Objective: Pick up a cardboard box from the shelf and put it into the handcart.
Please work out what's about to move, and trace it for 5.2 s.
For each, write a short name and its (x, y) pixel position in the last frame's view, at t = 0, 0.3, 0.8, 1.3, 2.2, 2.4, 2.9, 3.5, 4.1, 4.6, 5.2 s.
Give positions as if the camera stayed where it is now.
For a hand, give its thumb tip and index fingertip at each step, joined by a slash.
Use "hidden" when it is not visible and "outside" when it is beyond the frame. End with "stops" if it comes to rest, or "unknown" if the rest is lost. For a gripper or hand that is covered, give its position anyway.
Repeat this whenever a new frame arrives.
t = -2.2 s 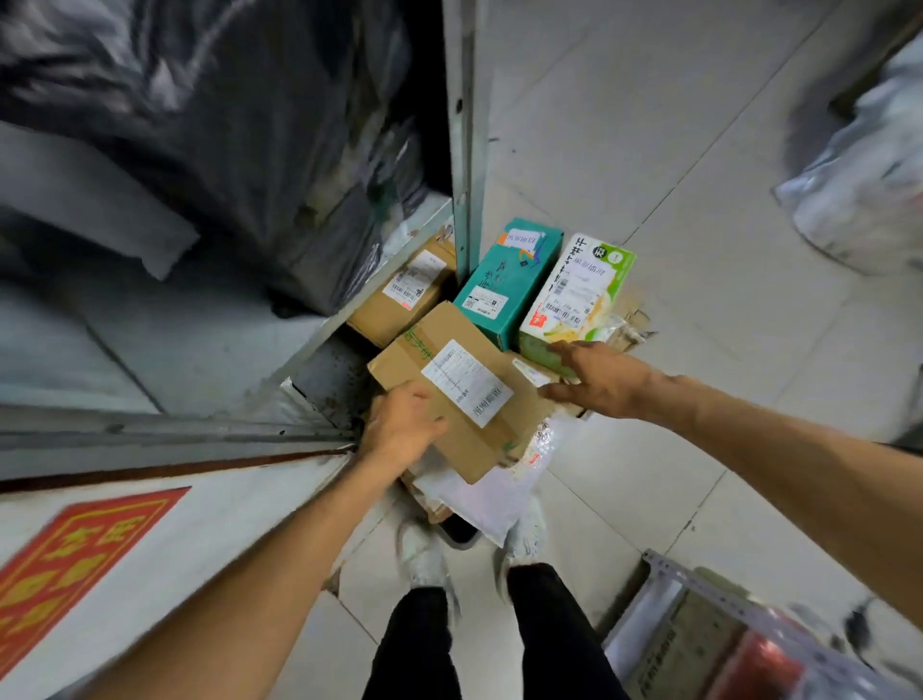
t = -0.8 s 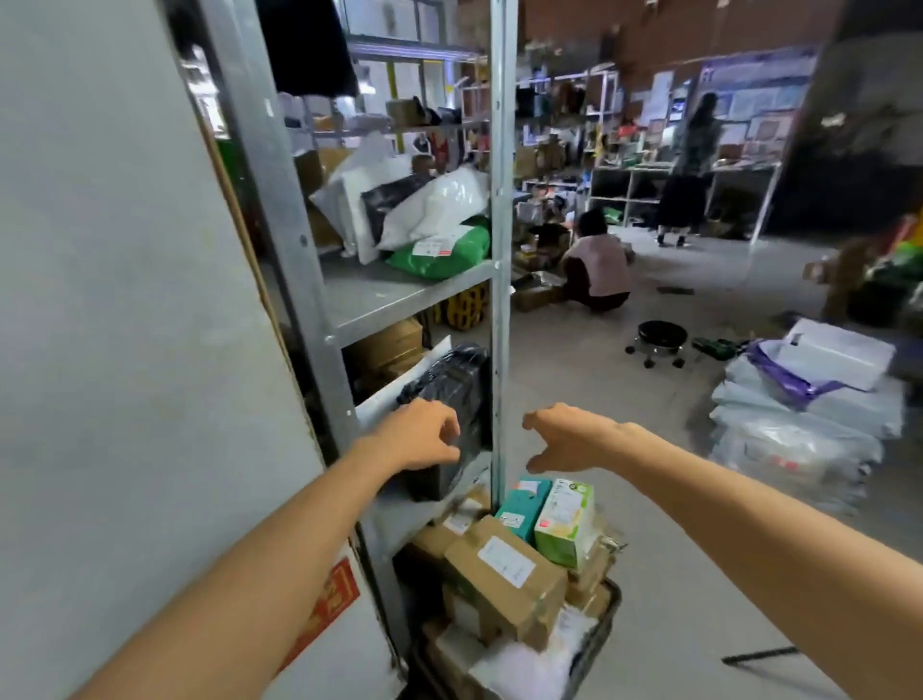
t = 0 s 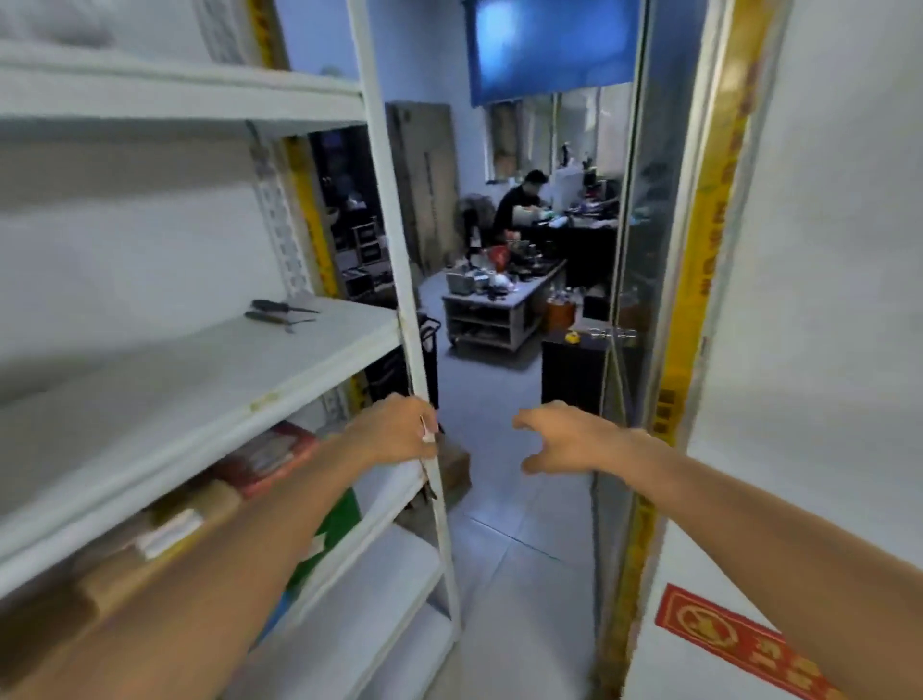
left hand: (436, 450)/(434, 433) (230, 567)/(229, 546) outside outside outside outside outside outside outside outside outside
right hand: (519, 466)/(517, 425) (357, 502)/(311, 469) (197, 664)/(135, 621) outside/(94, 652) outside outside outside outside outside outside outside

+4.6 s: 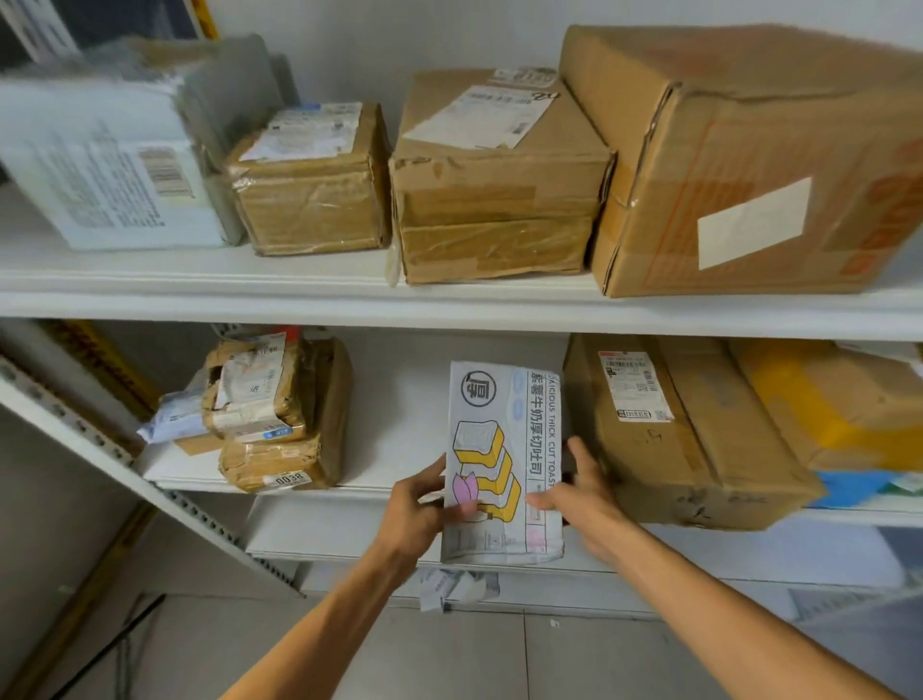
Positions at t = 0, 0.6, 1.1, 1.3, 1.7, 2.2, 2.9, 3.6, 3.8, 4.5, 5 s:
white box with toast picture: (503, 462) (477, 448) (498, 473) (499, 480) (450, 499) (461, 461) (428, 440) (405, 407) (405, 403) (400, 410) (400, 410)
left hand: (480, 507)/(472, 463) (435, 521)/(418, 447) (482, 583)/(425, 489) (519, 627)/(458, 511) (387, 525)/(419, 507) (400, 442)/(424, 444) (404, 467)/(388, 430) (372, 441)/(357, 412) (371, 440)/(372, 412) (649, 475)/(620, 439) (645, 464)/(605, 438)
right hand: (530, 503)/(567, 438) (531, 512)/(544, 432) (565, 516)/(566, 480) (575, 519)/(582, 496) (504, 546)/(502, 455) (527, 428)/(498, 446) (457, 482)/(471, 432) (425, 447)/(429, 396) (422, 441)/(426, 401) (799, 531)/(824, 526) (782, 479)/(795, 487)

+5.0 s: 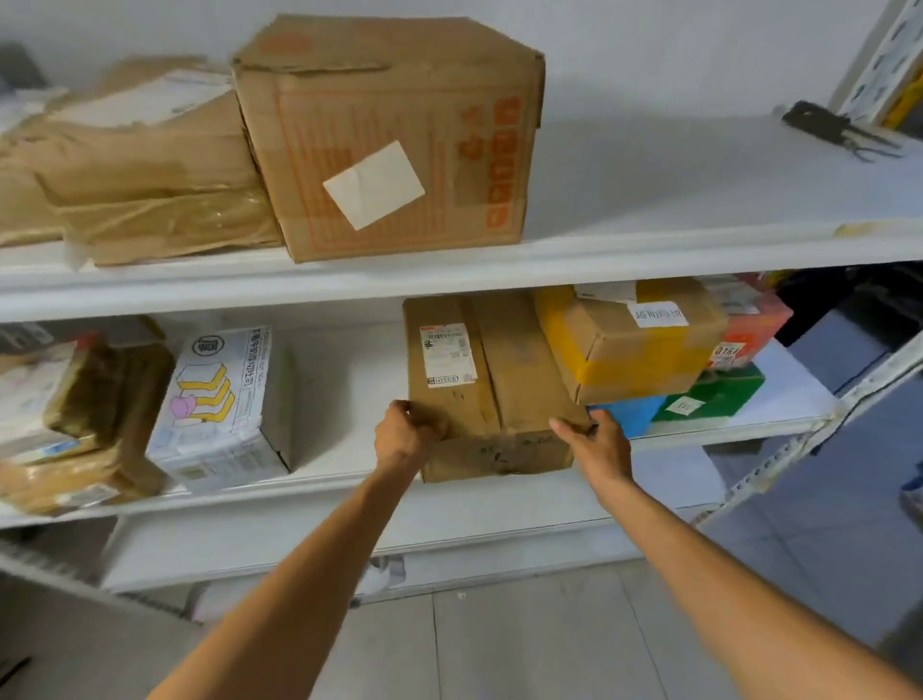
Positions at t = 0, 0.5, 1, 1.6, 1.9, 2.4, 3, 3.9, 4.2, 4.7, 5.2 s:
large brown cardboard box with handwriting: (490, 384) (452, 430) (452, 448) (448, 445) (438, 469) (432, 450) (420, 418) (441, 507) (428, 503) (406, 501) (397, 449)
left hand: (443, 423)/(414, 405) (390, 520)/(365, 462) (405, 488)/(368, 448) (382, 465)/(352, 442) (364, 505)/(321, 442) (335, 551)/(343, 498) (318, 541)/(313, 513) (347, 571)/(319, 460) (337, 547)/(313, 440) (262, 488)/(313, 481) (246, 475)/(307, 449)
right hand: (552, 417)/(569, 423) (508, 474)/(540, 448) (487, 461)/(516, 416) (481, 460)/(506, 394) (487, 493)/(526, 430) (492, 509)/(523, 461) (497, 499)/(527, 432) (530, 442)/(526, 440) (517, 441)/(523, 441) (512, 404)/(486, 383) (551, 391)/(505, 376)

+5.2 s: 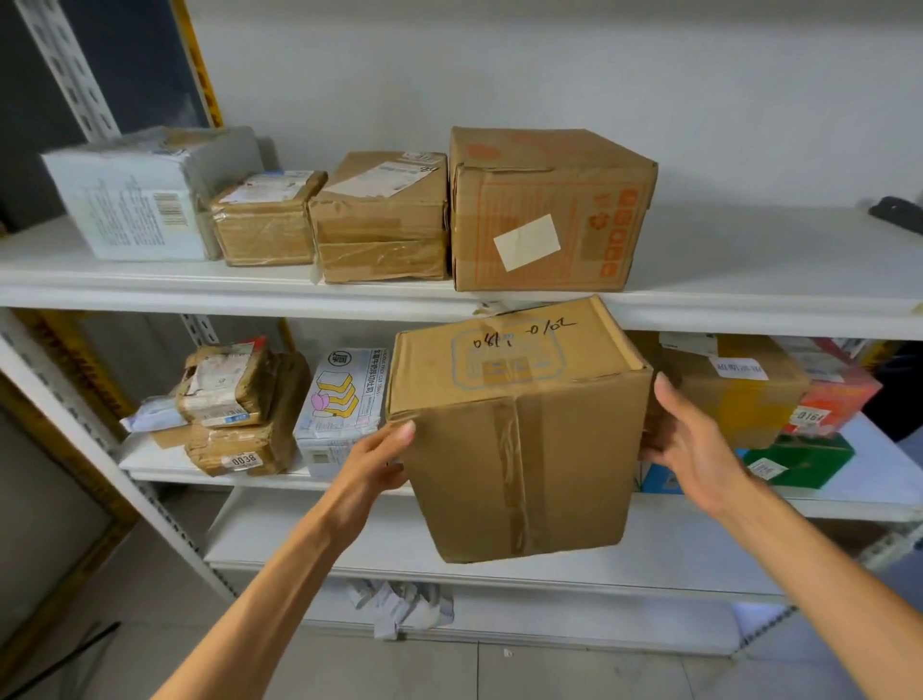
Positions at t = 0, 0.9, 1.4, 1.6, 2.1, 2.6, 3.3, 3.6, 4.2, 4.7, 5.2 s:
large brown cardboard box with handwriting: (519, 430) (506, 429) (500, 441) (498, 425) (482, 420) (477, 415) (475, 409) stops
left hand: (421, 425)/(442, 428) (377, 394)/(415, 406) (411, 424)/(403, 412) (428, 436)/(413, 402) (421, 431)/(415, 394) (419, 420)/(409, 387) (443, 424)/(445, 384) (512, 433)/(513, 401) (626, 439)/(622, 405) (659, 416)/(637, 393) (707, 368)/(668, 346)
right hand: (653, 386)/(606, 389) (601, 439)/(588, 388) (582, 405)/(586, 401) (566, 439)/(557, 396) (533, 446)/(547, 397) (530, 434)/(538, 392) (529, 435)/(535, 426) (602, 474)/(604, 452) (798, 503)/(794, 486) (858, 433)/(856, 421) (781, 361)/(780, 346)

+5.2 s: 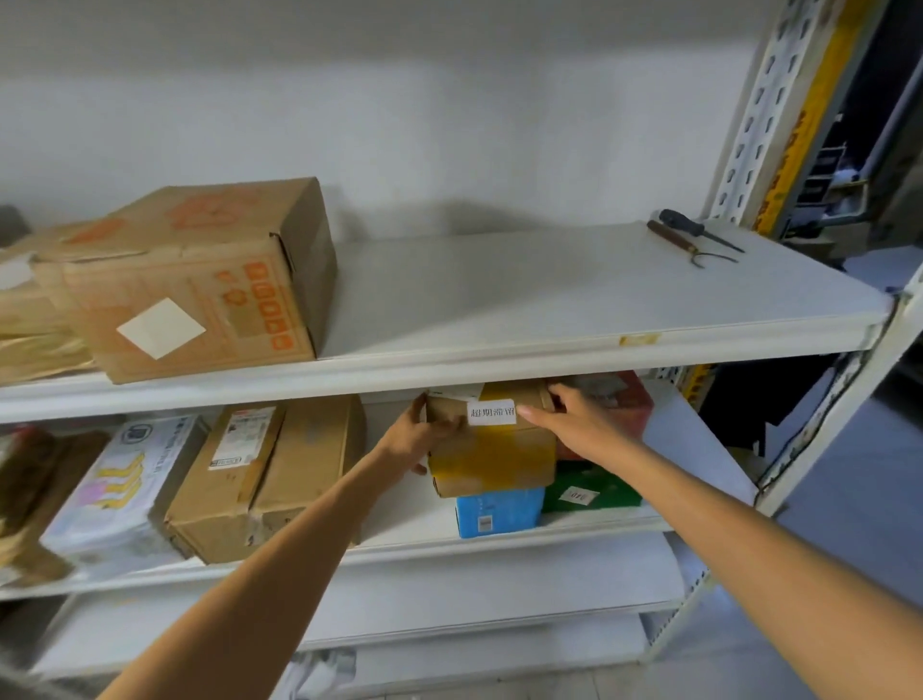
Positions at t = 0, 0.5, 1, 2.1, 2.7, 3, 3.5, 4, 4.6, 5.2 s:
cardboard box with yellow tape: (490, 437) (492, 438) (492, 444) (438, 560) outside hidden hidden hidden hidden hidden
left hand: (458, 419)/(436, 394) (458, 434)/(429, 393) (459, 447)/(448, 401) (348, 612)/(400, 510) outside unknown
right hand: (511, 408)/(537, 383) (503, 418)/(544, 377) (499, 446)/(532, 388) (402, 667)/(487, 553) outside unknown

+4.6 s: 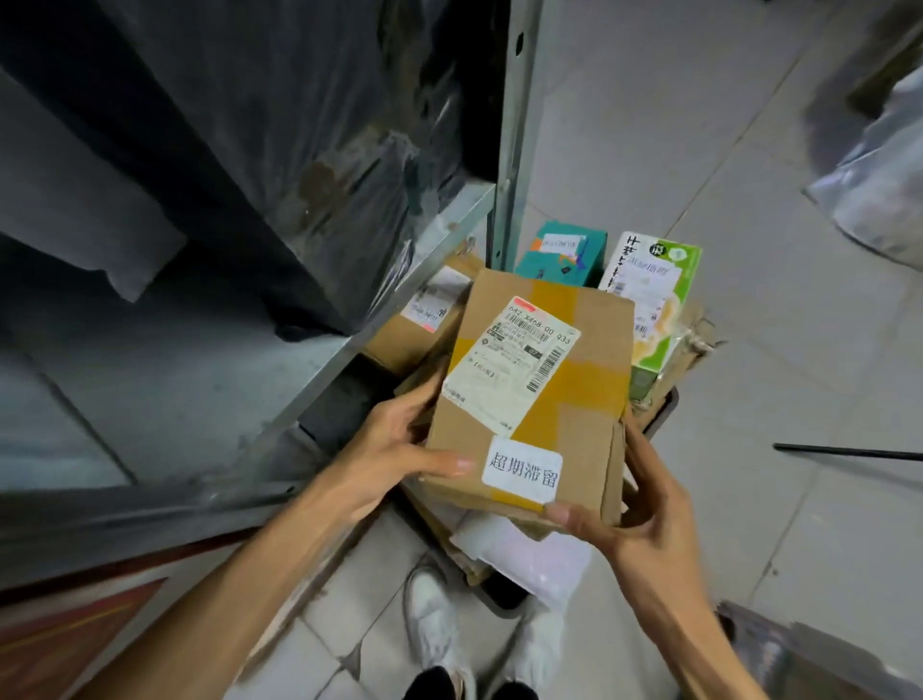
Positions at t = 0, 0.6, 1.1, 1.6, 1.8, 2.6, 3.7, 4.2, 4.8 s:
left hand: (469, 477)/(467, 377) (468, 468)/(459, 368) (473, 474)/(452, 368) (527, 428)/(534, 383) (696, 289)/(651, 224) unknown
right hand: (541, 516)/(605, 406) (528, 503)/(589, 408) (530, 505)/(598, 409) (793, 699)/(767, 506) unknown

